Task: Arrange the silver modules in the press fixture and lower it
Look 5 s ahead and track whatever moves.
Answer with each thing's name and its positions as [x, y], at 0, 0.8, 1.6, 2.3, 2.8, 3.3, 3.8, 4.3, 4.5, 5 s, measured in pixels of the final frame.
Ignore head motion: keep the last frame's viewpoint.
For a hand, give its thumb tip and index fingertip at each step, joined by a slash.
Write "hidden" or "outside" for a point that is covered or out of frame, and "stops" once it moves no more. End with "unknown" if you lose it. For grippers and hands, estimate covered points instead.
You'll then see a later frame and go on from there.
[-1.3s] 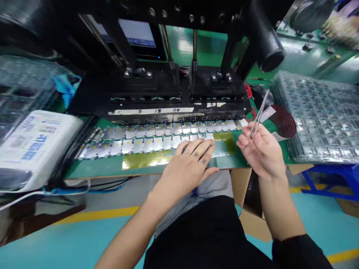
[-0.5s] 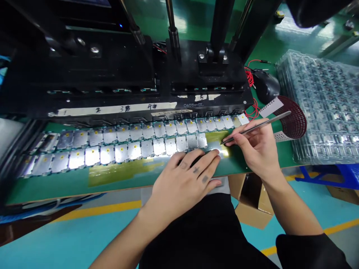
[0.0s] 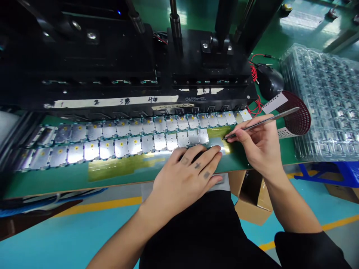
metal tweezers: [262, 123] [262, 124] [243, 111] [238, 113] [247, 113] [260, 121] stops
right hand: [236, 132]/[248, 127] [236, 131]/[248, 128] [222, 115]/[240, 109] [216, 115]/[233, 107] [229, 114]/[248, 109] [235, 126]/[253, 121] stops

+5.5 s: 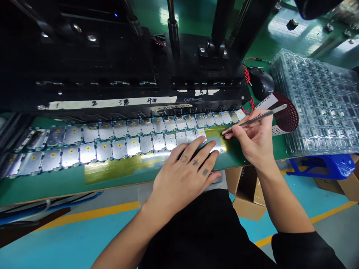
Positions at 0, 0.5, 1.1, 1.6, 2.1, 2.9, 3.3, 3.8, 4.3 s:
metal tweezers: [254, 120] [254, 120] [254, 120] [255, 120] [223, 111] stops
left hand: [219, 170]/[217, 153] [219, 170]/[217, 153] [219, 170]/[216, 152] [219, 169]/[217, 152] [205, 175]/[203, 155] stops
right hand: [231, 126]/[249, 121] [231, 126]/[248, 122] [231, 127]/[248, 122] [234, 126]/[252, 120] [200, 117]/[219, 111] [199, 117]/[218, 110] [200, 117]/[220, 110] [199, 118]/[218, 111] [197, 118]/[216, 112]

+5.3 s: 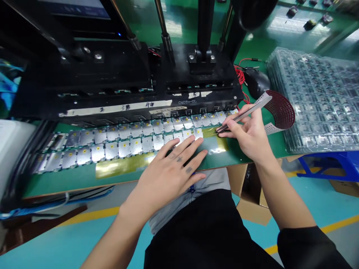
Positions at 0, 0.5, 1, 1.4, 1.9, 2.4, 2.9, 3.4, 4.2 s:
metal tweezers: [244, 114] [249, 120] [251, 121] [251, 121] [250, 120] [251, 120] [204, 111] [202, 112] [205, 112]
left hand: [206, 173]/[206, 152] [215, 180]/[215, 158] [218, 174]/[217, 155] [218, 175]/[217, 156] [217, 174]/[217, 156] [218, 173]/[218, 155] [194, 179]/[193, 156] stops
right hand: [226, 121]/[238, 115] [229, 128]/[244, 121] [229, 129]/[245, 122] [228, 128]/[244, 122] [227, 127]/[243, 122] [231, 125]/[249, 119] [182, 115]/[208, 107] [179, 117]/[202, 111] [183, 117]/[207, 109]

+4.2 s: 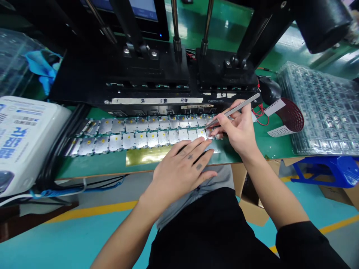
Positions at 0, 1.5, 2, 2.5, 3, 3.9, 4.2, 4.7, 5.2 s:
metal tweezers: [233, 111] [267, 121] [244, 110] [217, 108] [218, 107] [217, 108] [229, 108] [267, 122] [267, 123]
left hand: [216, 172]/[212, 151] [236, 163]/[233, 151] [207, 164]/[209, 151] [200, 163]/[202, 144] [199, 163]/[201, 144] [201, 162]/[198, 142] [198, 163]/[197, 143] [237, 169]/[234, 151] [236, 166]/[231, 149]
right hand: [216, 114]/[231, 109] [248, 126]/[261, 122] [223, 117]/[240, 110] [199, 115]/[211, 107] [199, 115]/[209, 106] [198, 118]/[209, 108] [211, 113]/[221, 104] [249, 130]/[261, 124] [247, 131]/[258, 127]

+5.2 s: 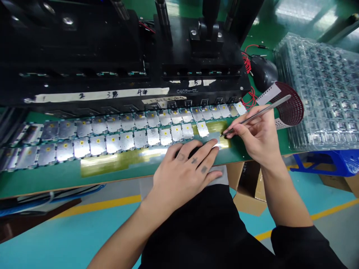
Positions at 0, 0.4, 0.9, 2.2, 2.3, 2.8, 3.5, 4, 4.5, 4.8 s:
metal tweezers: [256, 116] [257, 114] [147, 100] [159, 100] [156, 102] [257, 117] [256, 118] [254, 115] [144, 103] [126, 101]
left hand: [220, 169]/[217, 148] [221, 167]/[219, 146] [152, 167]/[150, 149] [164, 171]/[163, 147] [164, 170]/[163, 146] [208, 182]/[209, 158] [217, 171]/[217, 152] [219, 170]/[219, 149] [149, 166]/[147, 147] [159, 169]/[151, 147]
right hand: [232, 127]/[246, 121] [240, 122]/[255, 113] [134, 110]/[165, 98] [146, 109]/[174, 100] [140, 110]/[171, 102] [240, 121]/[256, 113] [234, 128]/[247, 122] [238, 122]/[253, 115] [130, 110]/[165, 99] [112, 113]/[155, 101]

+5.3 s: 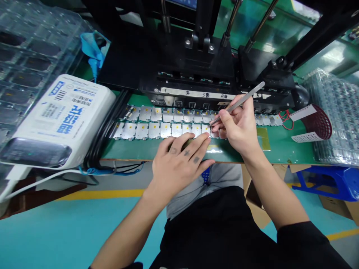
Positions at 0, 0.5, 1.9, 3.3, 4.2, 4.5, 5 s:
metal tweezers: [237, 105] [237, 105] [237, 107] [288, 135] stops
left hand: [211, 159]/[215, 139] [211, 158]/[214, 138] [216, 157]/[212, 137] [239, 159]/[239, 140] [245, 160]/[243, 137] [237, 158]/[242, 138] [335, 165]/[336, 155]
right hand: [219, 108]/[230, 106] [218, 108]/[228, 107] [221, 112]/[234, 106] [266, 143]/[260, 133] [250, 148]/[244, 136] [254, 146]/[243, 141] [348, 164]/[335, 157]

